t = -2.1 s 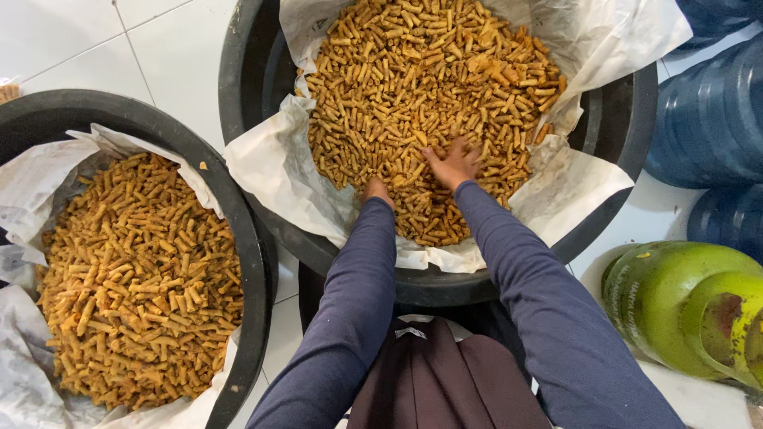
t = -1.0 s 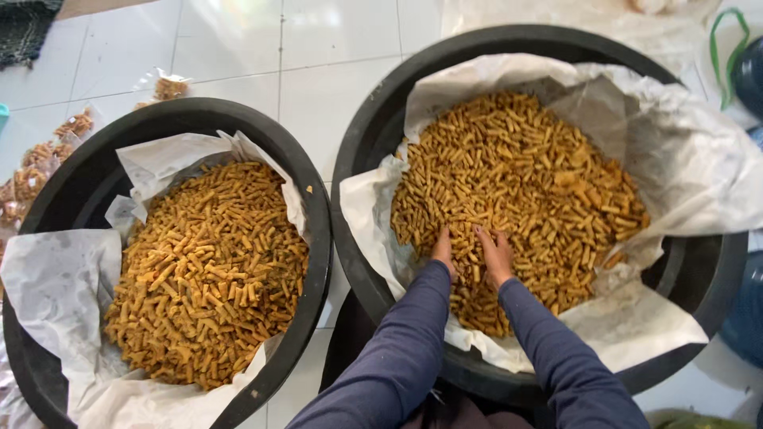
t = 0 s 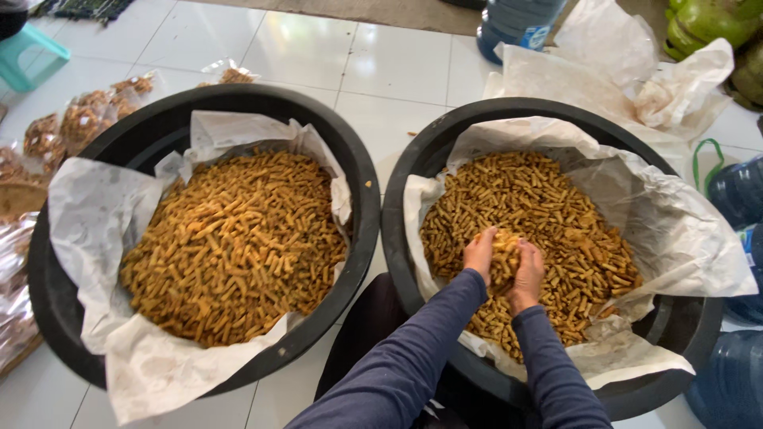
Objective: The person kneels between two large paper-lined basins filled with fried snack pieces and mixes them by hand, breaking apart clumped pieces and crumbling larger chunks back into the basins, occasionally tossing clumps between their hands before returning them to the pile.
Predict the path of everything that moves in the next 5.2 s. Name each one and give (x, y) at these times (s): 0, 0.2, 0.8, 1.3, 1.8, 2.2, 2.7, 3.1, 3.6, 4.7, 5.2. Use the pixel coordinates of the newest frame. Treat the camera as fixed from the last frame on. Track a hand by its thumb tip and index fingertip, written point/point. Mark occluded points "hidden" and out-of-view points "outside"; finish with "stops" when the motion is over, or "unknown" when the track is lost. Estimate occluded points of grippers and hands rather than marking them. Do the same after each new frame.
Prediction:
handful of fried snack sticks: (504, 255) (516, 235) (264, 175) hidden hidden hidden hidden hidden hidden hidden hidden
left hand: (493, 225)/(498, 232) (501, 204)/(508, 207) (229, 154)/(249, 145) (261, 221)/(228, 200) (268, 195)/(244, 182) (269, 164)/(242, 154) (376, 150)/(370, 133) (583, 239)/(584, 225) (462, 189)/(458, 195) (452, 178)/(450, 181) (446, 184)/(448, 186)
right hand: (527, 242)/(522, 239) (542, 223)/(535, 222) (272, 148)/(273, 144) (295, 244)/(284, 216) (334, 261)/(334, 240) (334, 263)/(336, 243) (437, 236)/(433, 218) (558, 211)/(550, 210) (507, 161)/(515, 146) (479, 164)/(485, 152) (464, 219)/(464, 202)

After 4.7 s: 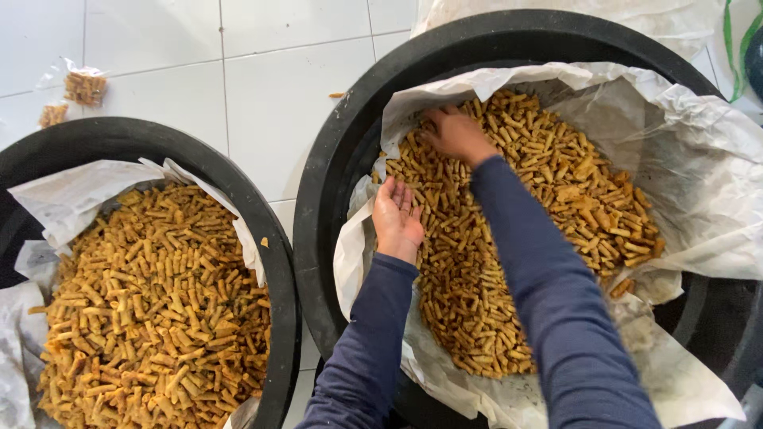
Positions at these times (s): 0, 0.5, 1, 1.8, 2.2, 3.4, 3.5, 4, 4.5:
handful of fried snack sticks: hidden hidden hidden hidden hidden hidden hidden (460, 252) (482, 261)
left hand: (387, 182)/(390, 177) (384, 185)/(391, 179) (398, 198)/(396, 198) (412, 239)/(376, 232) (414, 231)/(373, 222) (427, 227)/(388, 223) (430, 228)/(391, 222) (449, 220)/(431, 220) (474, 227)/(469, 226)
right hand: (424, 140)/(429, 118) (421, 223)/(418, 194) (538, 191)/(565, 180) (491, 258)/(511, 232) (506, 254)/(544, 249) (493, 246)/(510, 245) (492, 247)/(509, 244) (480, 240)/(477, 233) (498, 238)/(489, 236)

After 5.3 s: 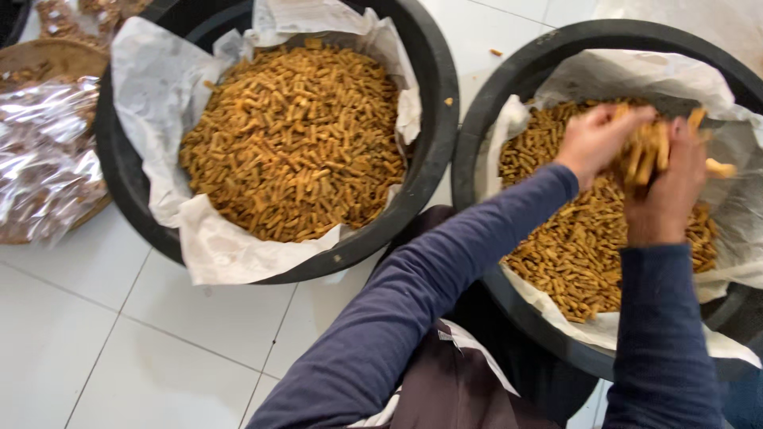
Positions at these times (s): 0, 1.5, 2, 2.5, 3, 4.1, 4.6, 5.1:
handful of fried snack sticks: hidden hidden hidden hidden hidden (500, 211) (524, 206) (559, 199)
left hand: (642, 113)/(634, 121) (527, 158)/(518, 157) (481, 168)/(456, 160) (485, 167)/(467, 166) (485, 170)/(465, 172) (498, 180)/(468, 176) (524, 180)/(511, 184) (561, 174)/(549, 176)
right hand: (678, 131)/(668, 134) (622, 241)/(621, 249) (560, 198)/(578, 203) (518, 199)/(522, 191) (538, 208)/(570, 221) (526, 194)/(528, 194) (545, 193)/(539, 188) (587, 191)/(581, 182)

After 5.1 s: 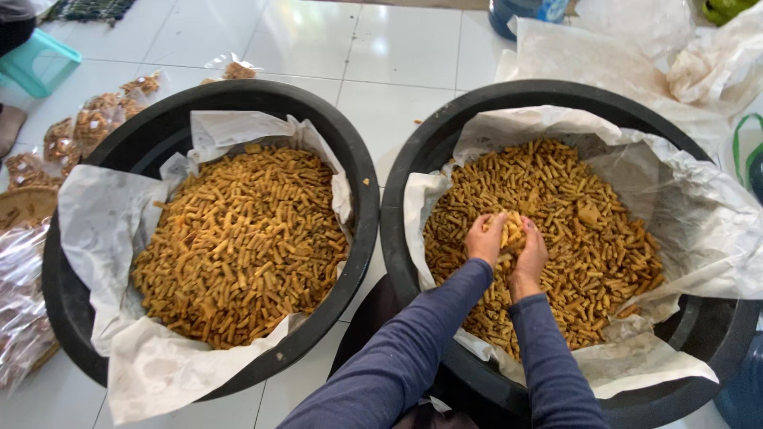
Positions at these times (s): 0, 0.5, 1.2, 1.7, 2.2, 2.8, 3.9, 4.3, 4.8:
handful of fried snack sticks: (509, 237) (548, 212) (235, 187) hidden hidden hidden hidden hidden hidden
handful of fried snack sticks: hidden hidden hidden hidden hidden hidden (474, 288) (478, 284) (487, 275)
left hand: (503, 214)/(495, 216) (534, 188)/(528, 186) (199, 168)/(205, 164) (239, 155)/(231, 151) (514, 207)/(518, 203) (451, 269)/(416, 267) (468, 258)/(454, 263) (471, 257)/(462, 261) (489, 246)/(487, 251)
right hand: (530, 225)/(524, 217) (571, 199)/(558, 193) (236, 158)/(231, 150) (353, 193)/(343, 184) (559, 253)/(561, 256) (506, 285)/(535, 292) (495, 275)/(502, 270) (496, 274)/(500, 267) (505, 260)/(507, 253)

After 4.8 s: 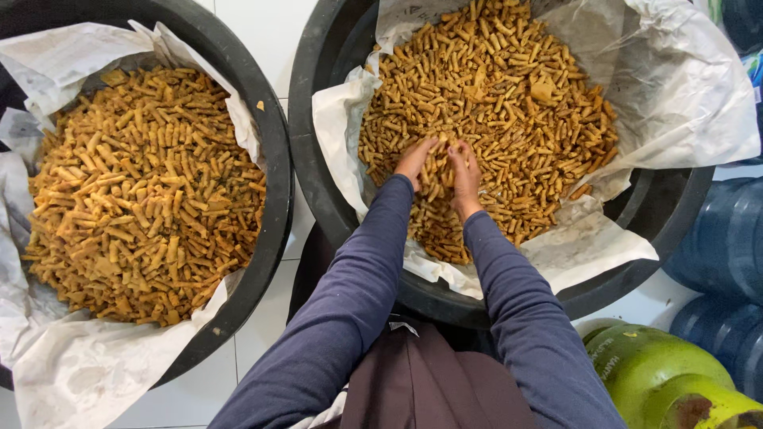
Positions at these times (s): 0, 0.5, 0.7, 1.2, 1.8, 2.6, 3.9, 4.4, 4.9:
handful of fried snack sticks: (438, 168) (463, 146) (464, 147) (475, 86) (112, 128) hidden hidden hidden hidden
left hand: (434, 137)/(435, 140) (452, 118)/(454, 118) (455, 116)/(459, 117) (458, 48)/(469, 43) (51, 100)/(75, 88) (216, 28)/(219, 7) (386, 117)/(360, 119) (385, 123)/(360, 130) (404, 129)/(382, 130)
right hand: (453, 148)/(456, 139) (477, 126)/(476, 115) (481, 124)/(479, 111) (500, 61)/(499, 43) (94, 88)/(99, 71) (479, 83)/(472, 72) (414, 148)/(423, 133) (415, 137)/(445, 127) (415, 135)/(431, 134)

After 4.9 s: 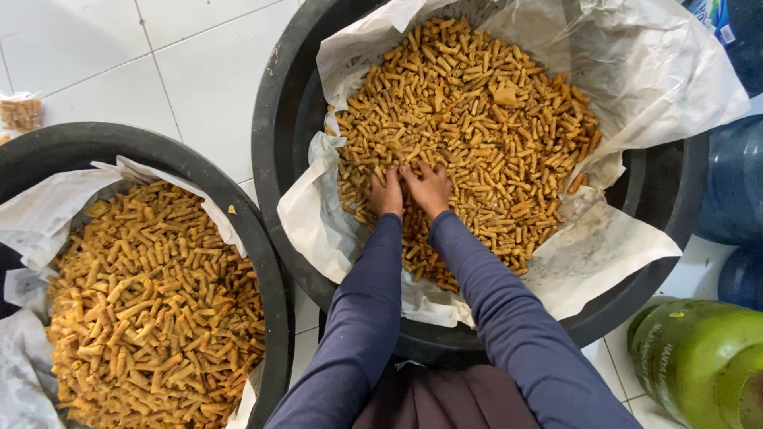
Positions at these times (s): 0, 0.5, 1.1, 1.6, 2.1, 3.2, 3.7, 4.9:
handful of fried snack sticks: hidden (417, 183) (450, 146) (163, 220) hidden hidden hidden hidden
left hand: (391, 165)/(370, 171) (406, 158)/(402, 161) (431, 124)/(424, 118) (96, 208)/(133, 213) (54, 289)/(43, 293) (403, 213)/(389, 226) (409, 208)/(395, 223) (421, 178)/(428, 181)
right hand: (403, 169)/(419, 161) (424, 161)/(417, 160) (463, 121)/(454, 128) (150, 188)/(152, 196) (172, 288)/(156, 267) (476, 213)/(516, 200) (454, 219)/(488, 206) (437, 188)/(438, 187)

